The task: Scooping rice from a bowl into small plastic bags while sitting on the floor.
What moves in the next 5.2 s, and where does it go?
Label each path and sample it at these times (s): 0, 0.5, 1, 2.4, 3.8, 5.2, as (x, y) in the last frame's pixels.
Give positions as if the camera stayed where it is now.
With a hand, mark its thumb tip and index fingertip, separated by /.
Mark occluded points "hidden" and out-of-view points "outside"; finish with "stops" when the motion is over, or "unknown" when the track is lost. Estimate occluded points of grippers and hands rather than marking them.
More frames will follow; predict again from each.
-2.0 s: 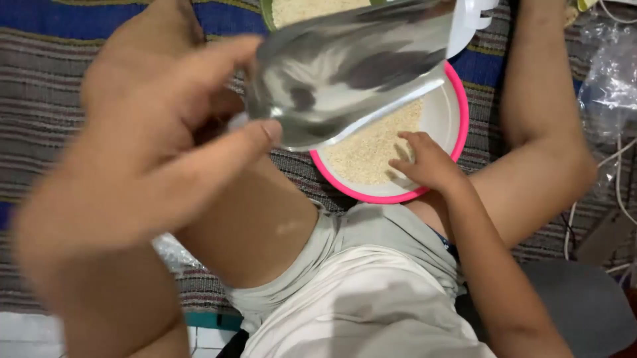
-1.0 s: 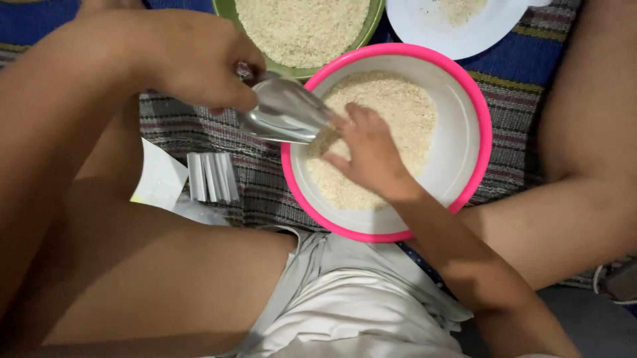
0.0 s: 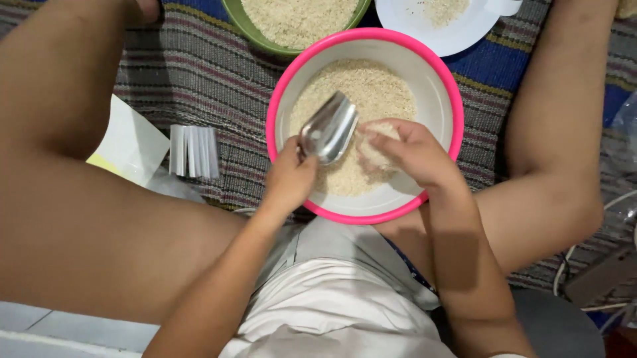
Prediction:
metal scoop: (328, 129) (358, 136) (321, 116) (386, 161) (383, 171) (394, 178)
left hand: (313, 159)/(307, 143) (339, 156)/(336, 141) (271, 117)/(287, 120) (354, 200)/(346, 148) (353, 206)/(342, 152) (359, 216)/(356, 163)
right hand: (367, 139)/(364, 131) (392, 134)/(379, 109) (454, 102)/(428, 88) (433, 163)/(434, 146) (412, 168)/(420, 157) unknown

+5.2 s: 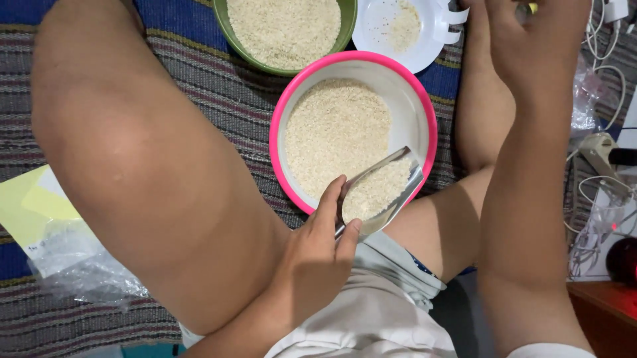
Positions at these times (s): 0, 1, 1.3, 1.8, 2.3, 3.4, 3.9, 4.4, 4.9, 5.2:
metal scoop: (378, 191) (364, 160) (359, 157) (355, 156) stops
left hand: (353, 229)/(340, 181) (352, 225)/(324, 159) (349, 225)/(321, 159) (351, 224)/(323, 161) (348, 223)/(321, 159) stops

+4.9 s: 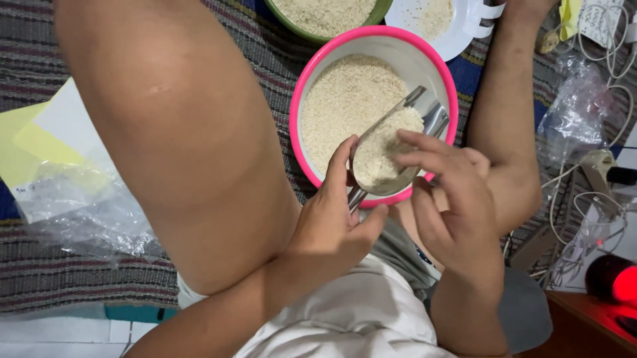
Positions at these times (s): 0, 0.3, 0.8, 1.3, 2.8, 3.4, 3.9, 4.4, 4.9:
metal scoop: (392, 144) (390, 144) (390, 142) (388, 135) (381, 124) (388, 113) (384, 109) (396, 108) (415, 108)
left hand: (377, 215)/(351, 139) (374, 214)/(350, 139) (376, 214)/(350, 137) (368, 205)/(350, 133) (380, 230)/(357, 157) (384, 224)/(374, 164) (383, 228)/(394, 188) (382, 230)/(391, 202) (382, 219)/(393, 196)
right hand: (414, 194)/(397, 159) (402, 194)/(385, 150) (407, 182)/(401, 144) (386, 191)/(384, 161) (383, 158)/(404, 124) (389, 142)/(394, 131) (377, 145)/(376, 126) (399, 153)/(414, 113) (407, 147)/(431, 115)

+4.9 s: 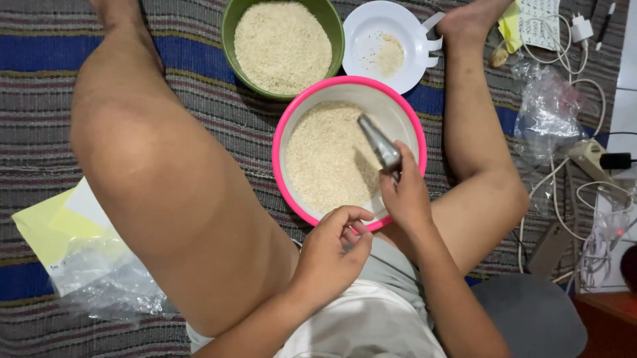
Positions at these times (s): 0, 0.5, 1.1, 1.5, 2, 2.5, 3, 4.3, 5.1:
metal scoop: (380, 143) (377, 130) (343, 181) (338, 184) (332, 189) (330, 189) (329, 189) (321, 170) (331, 167)
white plate with tape strips: (385, 47) (385, 47) (385, 47) (395, 31) (395, 38) (401, 35) (406, 34) (395, 35) (409, 26)
left hand: (365, 240)/(370, 219) (361, 236)/(360, 208) (343, 207)/(350, 192) (338, 212)/(345, 195) (332, 215)/(336, 200) (330, 214)/(334, 201) (330, 215)/(335, 201) (330, 212)/(310, 180) (335, 214)/(316, 177)
right hand: (385, 177)/(396, 145) (377, 164)/(378, 161) (438, 98)/(436, 99) (410, 74)/(409, 68) (410, 80)/(409, 75) (419, 76)/(417, 69) (507, 18)/(496, 7) (421, 72)/(424, 61) (433, 67)/(439, 57)

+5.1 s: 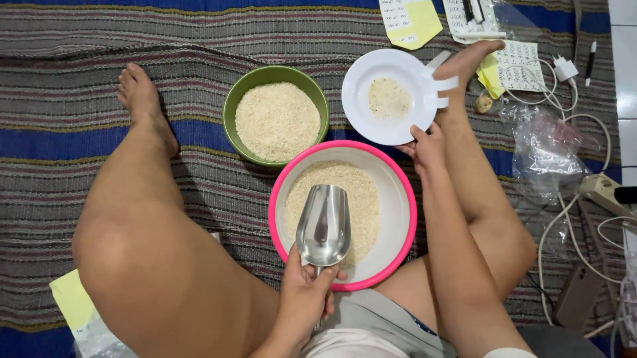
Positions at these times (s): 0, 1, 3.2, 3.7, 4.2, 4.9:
metal scoop: (323, 226) (325, 217) hidden outside outside (273, 152)
white bowl with pink rim: (342, 215) (342, 215) (389, 179) (402, 171) (334, 263) (318, 251)
white plate with tape strips: (389, 97) (340, 150) stops
right hand: (414, 127)/(419, 118) (350, 237)/(349, 204) (440, 235)/(444, 233) (490, 277)/(486, 244) (451, 308)/(438, 298) (401, 246)/(415, 232)

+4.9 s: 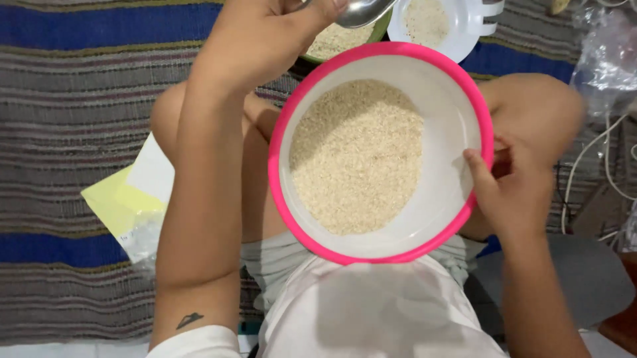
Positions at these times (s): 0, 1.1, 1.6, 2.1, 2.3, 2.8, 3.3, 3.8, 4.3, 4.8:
metal scoop: (360, 10) (290, 13) (297, 112) (324, 142) (326, 151) (316, 138) (315, 131) stops
white bowl with pink rim: (381, 152) (343, 119) stops
left hand: outside/(317, 22) (252, 36)/(260, 11) (276, 155)/(270, 119) (296, 172)/(284, 146) (301, 175)/(292, 151) (287, 167)/(280, 144) (285, 161)/(278, 139) (295, 163)/(291, 137) stops
right hand: (477, 153)/(498, 138) (355, 182)/(344, 157) (369, 170)/(357, 168) (386, 155)/(375, 142) (362, 147)/(341, 128) (408, 132)/(392, 118) (377, 130)/(375, 121) (346, 158)/(321, 136) (345, 165)/(320, 154) (348, 160)/(321, 137)

